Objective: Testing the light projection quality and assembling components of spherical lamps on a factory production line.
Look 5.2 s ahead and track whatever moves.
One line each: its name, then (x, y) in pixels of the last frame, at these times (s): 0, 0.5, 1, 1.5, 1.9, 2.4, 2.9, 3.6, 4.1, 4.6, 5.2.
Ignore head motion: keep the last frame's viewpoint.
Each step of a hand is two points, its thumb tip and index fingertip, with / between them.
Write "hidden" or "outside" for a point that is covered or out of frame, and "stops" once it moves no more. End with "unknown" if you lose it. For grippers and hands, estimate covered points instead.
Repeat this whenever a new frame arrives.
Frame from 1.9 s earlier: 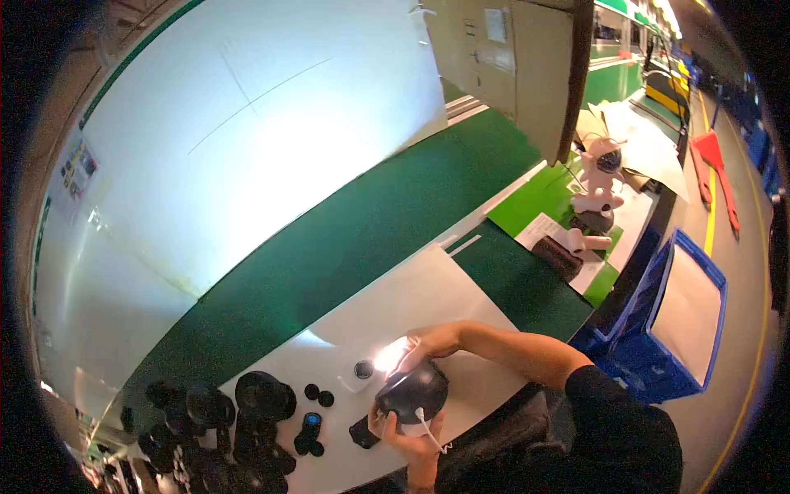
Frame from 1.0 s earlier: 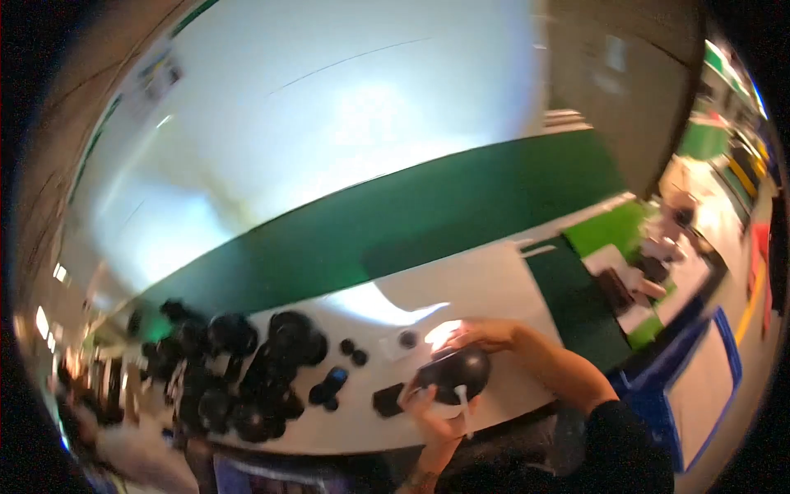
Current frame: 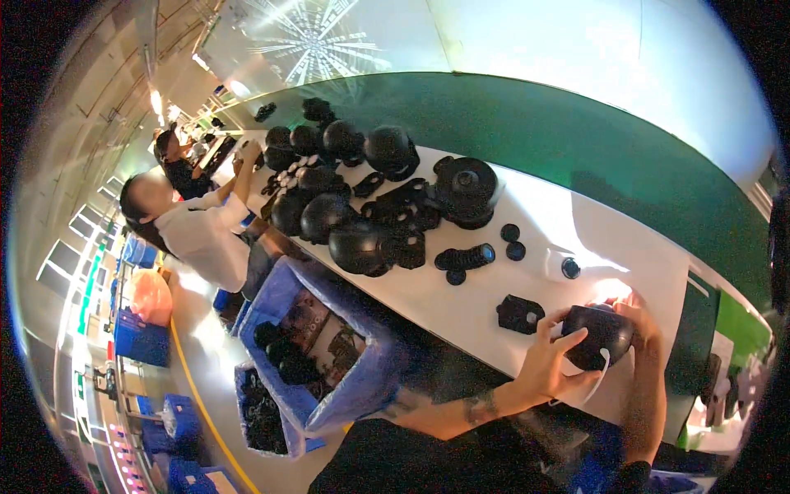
black spherical projector lamp: (596, 336) (595, 337) (593, 326) (602, 326) (599, 326) (603, 326) (607, 327) (606, 320) (609, 299) (623, 309) (637, 311)
white slide holder with round disc: (563, 266) (563, 266) (563, 266) (563, 266) (555, 266) (547, 311) (561, 308) hidden hidden hidden hidden
left hand: (592, 370)/(585, 325) (588, 367)/(585, 328) (576, 358)/(582, 310) (583, 359)/(590, 310) (540, 281)/(548, 250) (524, 325)/(539, 295) (550, 317)/(550, 297) (596, 328)/(582, 285) (602, 315)/(596, 265) (612, 330)/(607, 281) (631, 326)/(623, 284)
right hand: (616, 310)/(601, 282) (617, 312)/(605, 285) (601, 347)/(622, 304) (625, 338)/(633, 280) (618, 347)/(631, 286) unknown

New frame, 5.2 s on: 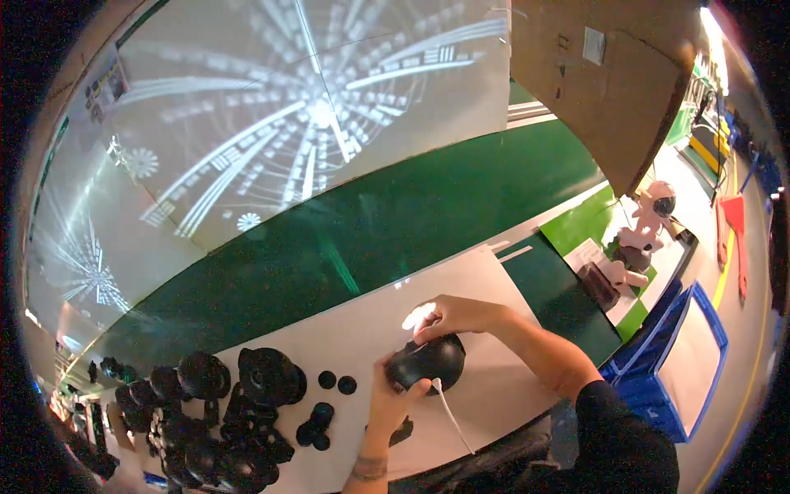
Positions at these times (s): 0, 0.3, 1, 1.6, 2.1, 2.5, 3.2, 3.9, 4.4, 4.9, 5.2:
black spherical projector lamp: (427, 363) (423, 366) (411, 372) (409, 376) (407, 378) (412, 378) (421, 374) (418, 378) (421, 377) (418, 375) (434, 364)
left hand: (429, 382)/(399, 356) (422, 386)/(390, 360) (407, 392)/(381, 366) (403, 394)/(381, 370) unknown
right hand: (417, 343)/(407, 328) (412, 338)/(402, 326) (399, 347)/(385, 339) (395, 349)/(381, 340) (398, 349)/(377, 340) (406, 354)/(389, 346) (415, 351)/(391, 337) (412, 350)/(397, 354) (413, 354)/(395, 340) (415, 345)/(406, 351) (424, 339)/(406, 327)

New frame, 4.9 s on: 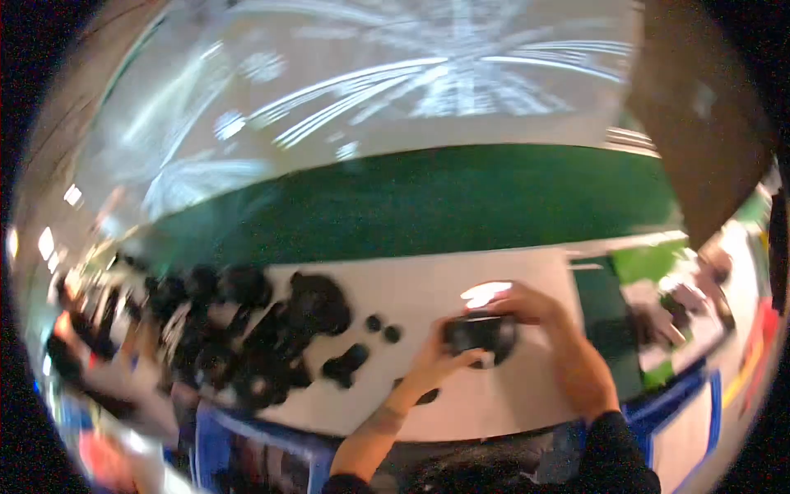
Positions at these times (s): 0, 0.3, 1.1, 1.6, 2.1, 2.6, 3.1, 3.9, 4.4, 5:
black spherical projector lamp: (479, 336) (504, 328) (498, 326) (488, 331) (482, 330) (482, 336) (478, 335) (472, 339) (478, 339) (481, 341)
left hand: (480, 353)/(462, 317) (498, 349)/(474, 312) (493, 346)/(472, 311) (487, 345)/(469, 314) (480, 343)/(463, 318) (482, 348)/(469, 320) (470, 346)/(457, 321) (463, 345)/(439, 322) (474, 350)/(463, 322) (478, 354)/(459, 319)
right hand: (489, 307)/(475, 309) (504, 305)/(484, 287) (504, 300)/(478, 285) (493, 305)/(478, 290) (491, 306)/(476, 302) (495, 312)/(470, 301) (493, 318)/(465, 312) (486, 316)/(463, 298) (490, 305)/(465, 291) (494, 312)/(468, 299)

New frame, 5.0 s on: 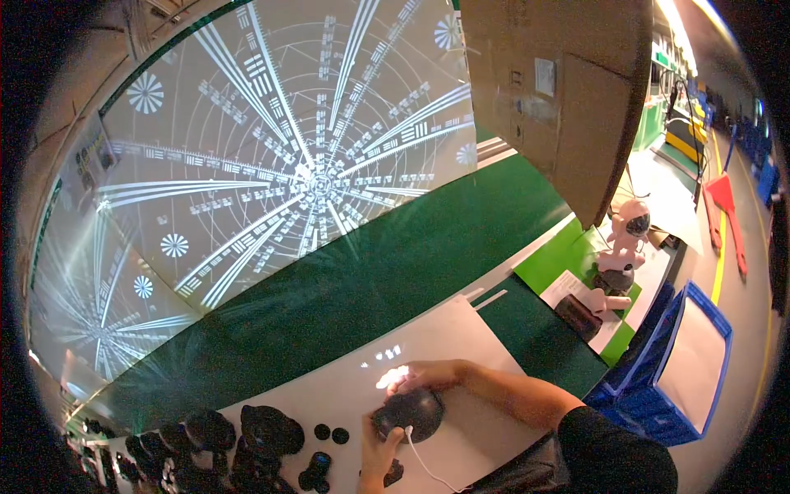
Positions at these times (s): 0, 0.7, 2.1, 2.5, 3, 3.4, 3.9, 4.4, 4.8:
left hand: (402, 426)/(383, 408) (400, 430)/(382, 415) (397, 429)/(379, 418) (393, 431)/(375, 420) (374, 428)/(363, 411) (316, 431)/(307, 418) (320, 427)/(309, 420) stops
right hand: (400, 396)/(382, 393) (399, 394)/(386, 398) (398, 394)/(382, 396) (390, 389)/(375, 396) (425, 361)/(415, 354) (451, 358)/(449, 352) (443, 365)/(443, 357) stops

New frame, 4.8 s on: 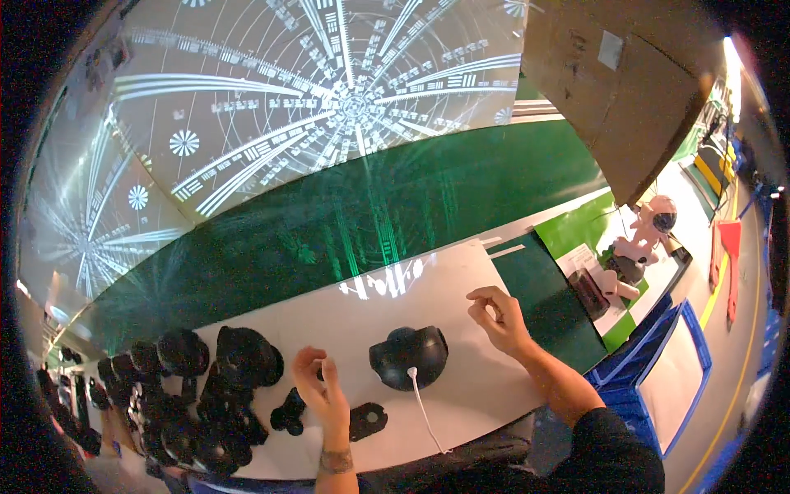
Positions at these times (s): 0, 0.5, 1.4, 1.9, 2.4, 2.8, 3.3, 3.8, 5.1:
black spherical projector lamp: (410, 358) (421, 349) (426, 350) (431, 348) (429, 349) (429, 350) (421, 354) (422, 369) (421, 372)
white slide holder with round disc: hidden hidden (377, 373) (373, 376) (375, 376) (374, 389) hidden hidden hidden
left hand: (326, 360)/(310, 350) (417, 374)/(382, 336) (355, 381)/(362, 379) (350, 400)/(339, 384) (371, 395)/(358, 368) (376, 406)/(368, 382) (412, 372)/(372, 334) (416, 402)/(392, 346) (412, 400)/(391, 345)
right hand: (470, 308)/(470, 296) (450, 383)/(436, 310) (434, 385)/(431, 316) (440, 381)/(437, 313) (440, 383)/(434, 316) (440, 384)/(434, 317) (436, 385)/(431, 323) (439, 400)/(431, 339) (438, 407)/(429, 340)

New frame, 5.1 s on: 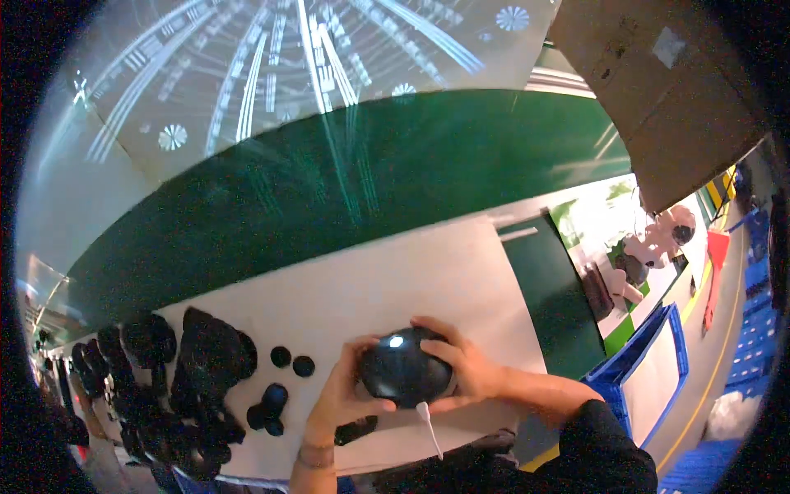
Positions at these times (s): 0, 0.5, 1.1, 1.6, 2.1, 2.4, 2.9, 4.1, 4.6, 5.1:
left hand: (398, 407)/(375, 339) (407, 429)/(385, 348) (403, 429)/(382, 351) (407, 428)/(388, 351) (408, 433)/(387, 339) (407, 429)/(390, 341) (405, 434)/(393, 344) (402, 441)/(390, 354) (404, 436)/(379, 343) (406, 436)/(389, 341)
right hand: (426, 413)/(422, 342) (445, 408)/(426, 368) (441, 410)/(429, 373) (445, 398)/(425, 344) (440, 411)/(424, 369) (441, 410)/(426, 370) (440, 409)/(428, 369) (442, 412)/(425, 374) (444, 411)/(427, 374) (467, 419)/(428, 349)

